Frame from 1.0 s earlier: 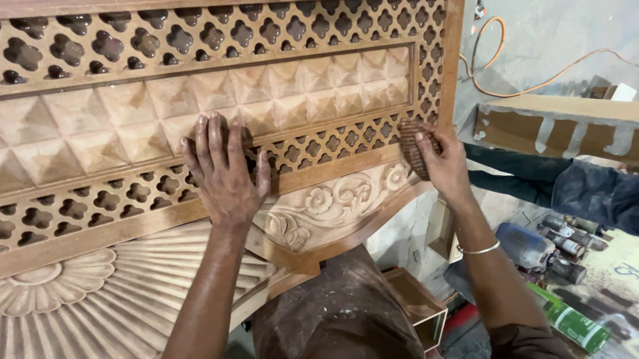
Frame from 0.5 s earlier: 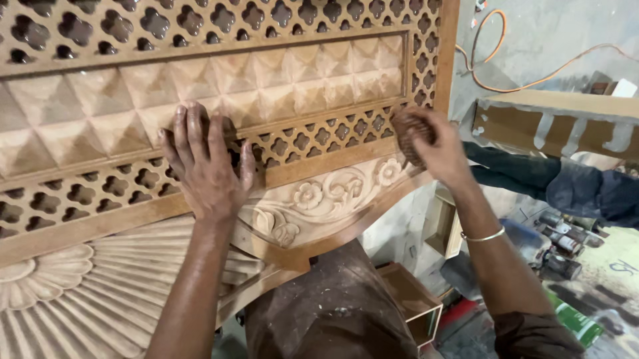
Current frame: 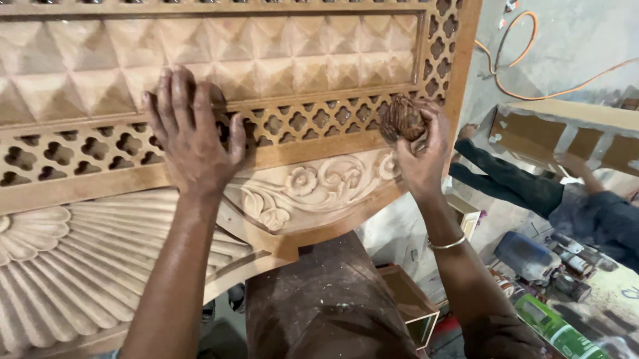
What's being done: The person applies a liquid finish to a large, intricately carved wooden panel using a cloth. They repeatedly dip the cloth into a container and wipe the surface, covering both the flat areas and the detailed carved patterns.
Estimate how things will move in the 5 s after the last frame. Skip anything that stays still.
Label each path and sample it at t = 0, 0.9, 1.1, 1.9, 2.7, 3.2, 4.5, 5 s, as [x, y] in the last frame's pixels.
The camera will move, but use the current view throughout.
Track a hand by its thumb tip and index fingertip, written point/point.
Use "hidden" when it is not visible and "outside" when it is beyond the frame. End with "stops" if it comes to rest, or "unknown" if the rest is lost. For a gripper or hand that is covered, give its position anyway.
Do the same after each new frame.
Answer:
brown striped cloth: [403, 119] [398, 122] [399, 119] [393, 120] [464, 92] [487, 69] outside outside
left hand: [237, 116]/[203, 81] [226, 117]/[201, 88] [227, 116]/[200, 87] [225, 110]/[194, 78] [226, 115]/[196, 83] [226, 110]/[198, 80] [228, 109]/[191, 74] [229, 109]/[192, 72]
right hand: [400, 139]/[414, 108] [384, 131]/[387, 116] [400, 131]/[404, 113] [392, 122]/[395, 99] [449, 109]/[464, 85] [468, 75]/[502, 47] outside outside

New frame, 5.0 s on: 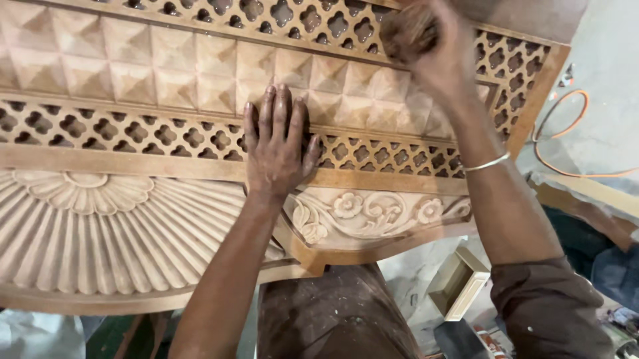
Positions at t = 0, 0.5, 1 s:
brown striped cloth: [409, 35] [405, 38] [447, 26]
left hand: [316, 137]/[297, 100] [301, 145]/[287, 110] [113, 71]/[70, 31]
right hand: [402, 47]/[408, 22] [374, 47]/[391, 31] [421, 34]/[442, 11]

